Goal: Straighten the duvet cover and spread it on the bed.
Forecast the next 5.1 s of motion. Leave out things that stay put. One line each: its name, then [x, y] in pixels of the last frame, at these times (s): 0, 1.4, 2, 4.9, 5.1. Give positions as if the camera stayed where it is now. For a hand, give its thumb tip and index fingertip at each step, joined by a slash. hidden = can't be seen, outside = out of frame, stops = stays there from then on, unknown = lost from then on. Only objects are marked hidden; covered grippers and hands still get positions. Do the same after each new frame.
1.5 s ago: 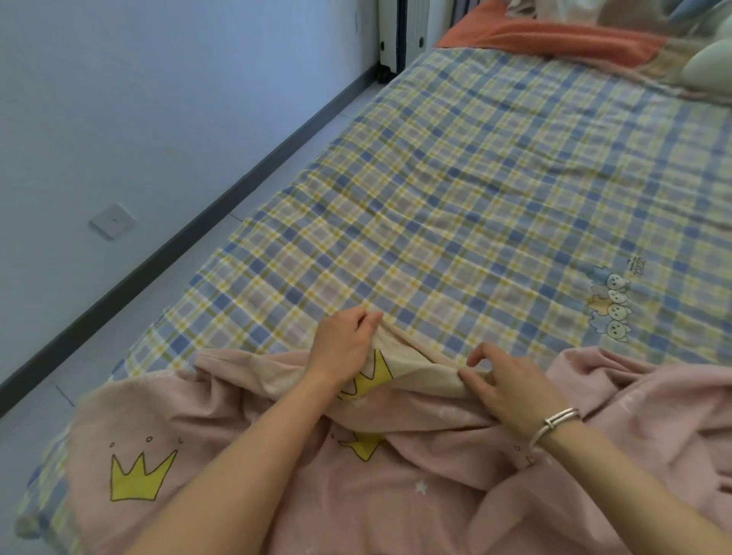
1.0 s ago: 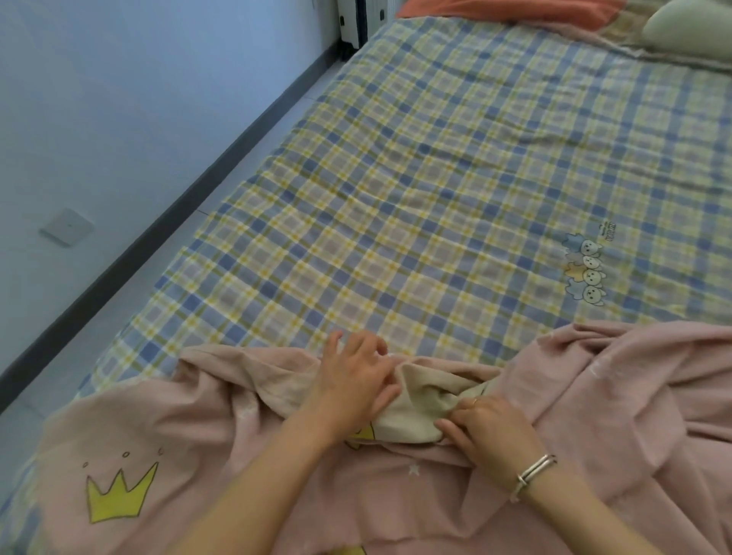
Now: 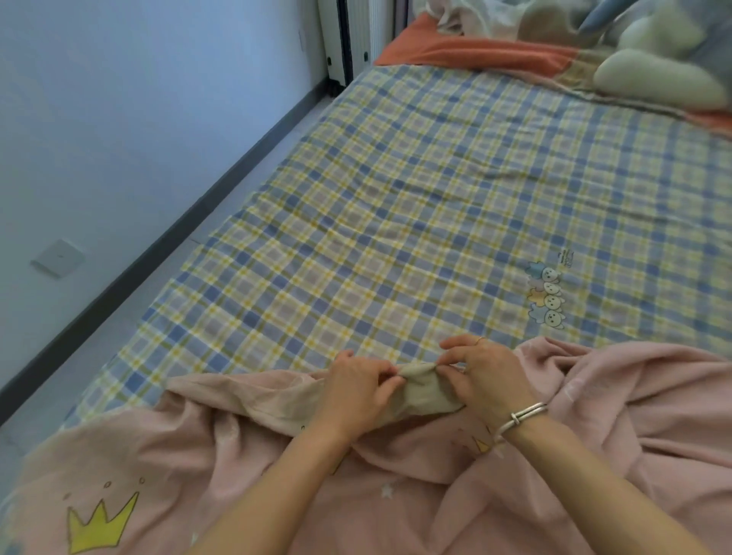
pink duvet cover with yellow crowns: [417, 469] [421, 170] [422, 285] [406, 376] [374, 351]
left hand: [407, 366]/[402, 368] [251, 46]/[255, 65] [365, 219]/[376, 210] [301, 254]/[287, 268] [287, 245]/[296, 263]
right hand: [434, 354]/[427, 352] outside [367, 192]/[369, 194] [336, 330]/[325, 332] [348, 352]/[370, 365]

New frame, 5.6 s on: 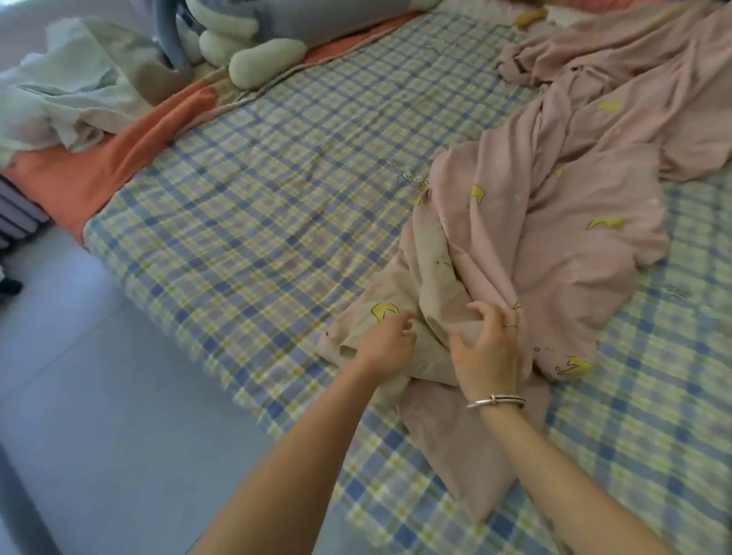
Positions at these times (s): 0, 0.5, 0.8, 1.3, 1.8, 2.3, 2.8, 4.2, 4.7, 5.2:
pink duvet cover with yellow crowns: [543, 217] [547, 164] [536, 158] [495, 147] [482, 157] [429, 127] outside [388, 209] [423, 228] [476, 257]
left hand: [410, 329]/[417, 305] [452, 251]/[428, 242] [465, 222]/[466, 226] [438, 220]/[438, 217] [385, 224]/[383, 216] [310, 182]/[300, 173] outside [305, 303]/[301, 304] unknown
right hand: [456, 325]/[475, 299] [490, 223]/[479, 226] [483, 219]/[467, 219] [452, 211]/[437, 211] [437, 246]/[448, 240] [350, 215]/[376, 219] outside [496, 418]/[492, 394] unknown

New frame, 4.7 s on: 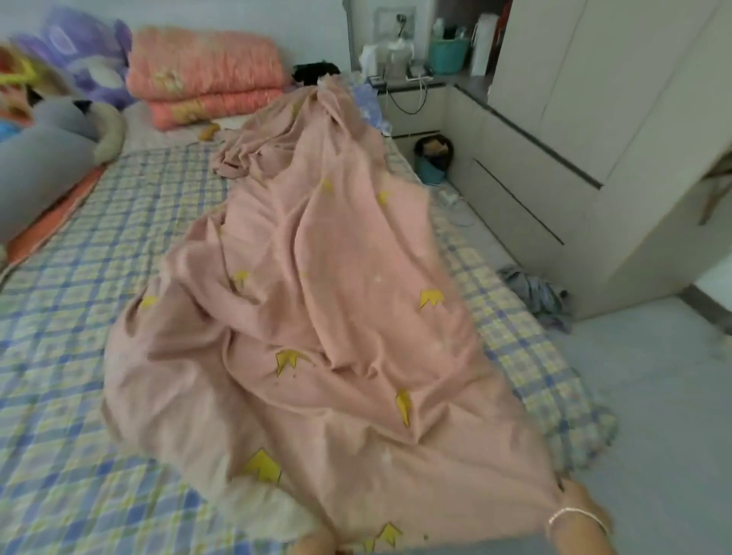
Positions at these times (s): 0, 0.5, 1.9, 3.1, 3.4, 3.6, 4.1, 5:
pink duvet cover with yellow crowns: [290, 295] [338, 283] [362, 293] [317, 309] [289, 309] [273, 309] [222, 319] [105, 289]

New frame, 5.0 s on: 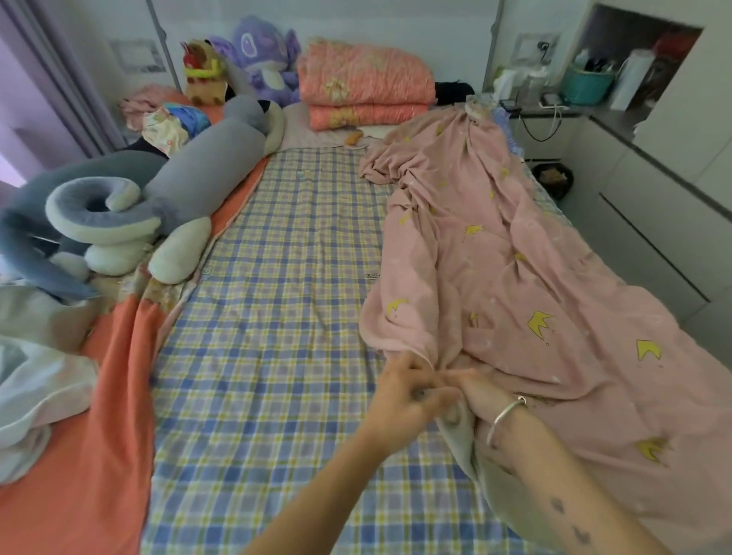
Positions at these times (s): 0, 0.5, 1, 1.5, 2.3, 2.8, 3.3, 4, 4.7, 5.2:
pink duvet cover with yellow crowns: [503, 298] [514, 298] [510, 311] [528, 307] [495, 295] [481, 307] [492, 323] [231, 313] [178, 332] [200, 341]
left hand: [459, 385]/[457, 400] [391, 329]/[402, 347] [479, 403]/[466, 418] [388, 331]/[405, 335] [406, 272]/[410, 277] [357, 314]/[358, 341] [290, 347]/[279, 317] outside outside unknown
right hand: [426, 378]/[426, 379] [463, 411]/[460, 419] [447, 340]/[441, 358] [490, 339]/[478, 352] [394, 300]/[396, 301] [345, 320]/[342, 292] [311, 363]/[316, 353] [59, 374]/[59, 377] [100, 392]/[90, 368] unknown

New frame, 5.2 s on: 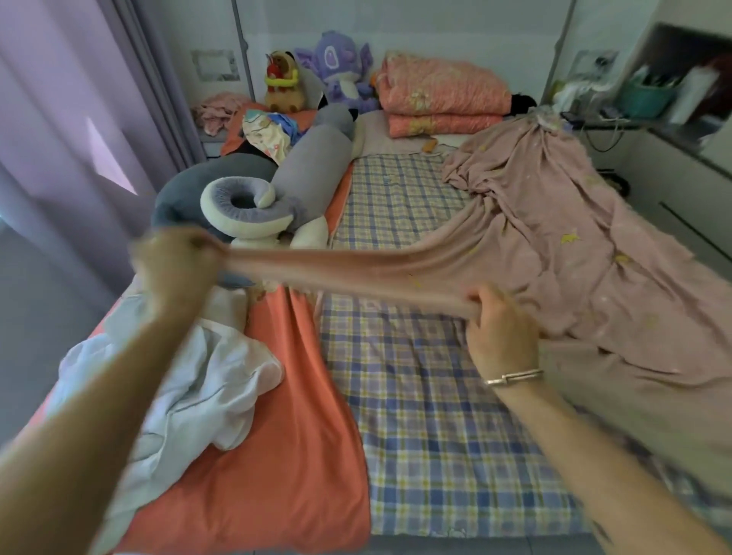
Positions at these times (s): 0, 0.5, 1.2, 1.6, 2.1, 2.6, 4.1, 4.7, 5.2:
pink duvet cover with yellow crowns: [501, 312] [471, 322] [490, 348] [516, 362] [570, 365] [677, 382] outside outside [697, 263]

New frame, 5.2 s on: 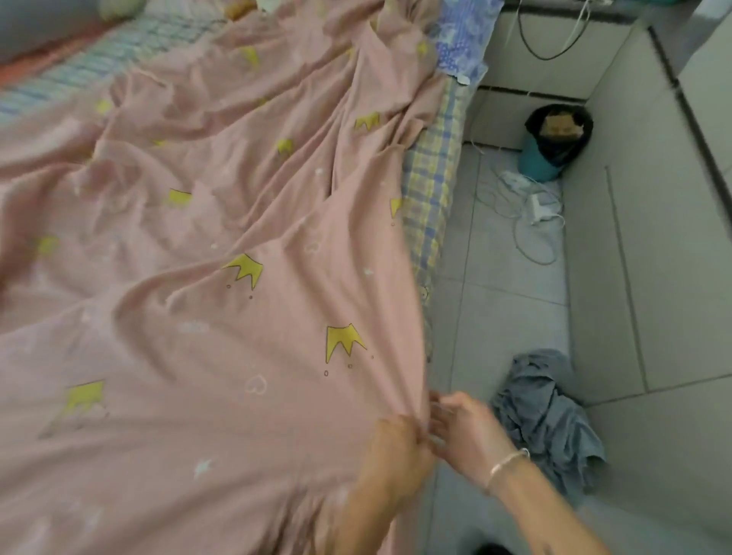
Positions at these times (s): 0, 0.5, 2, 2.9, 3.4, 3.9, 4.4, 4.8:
pink duvet cover with yellow crowns: [217, 269] [288, 202] [359, 54] [320, 83] [318, 103] [320, 101] [354, 110] [377, 129]
left hand: [425, 433]/[412, 447] [478, 299]/[466, 308] [464, 77]/[453, 88] [363, 124]/[368, 129] [445, 154]/[428, 144] [446, 135]/[445, 143] [516, 135]/[512, 140] [542, 174]/[540, 181]
right hand: [421, 401]/[415, 406] [476, 392]/[473, 387] [479, 80]/[482, 84] [439, 124]/[442, 117] [421, 112]/[424, 108] [431, 139]/[445, 134] [503, 119]/[495, 131] [524, 153]/[524, 149]

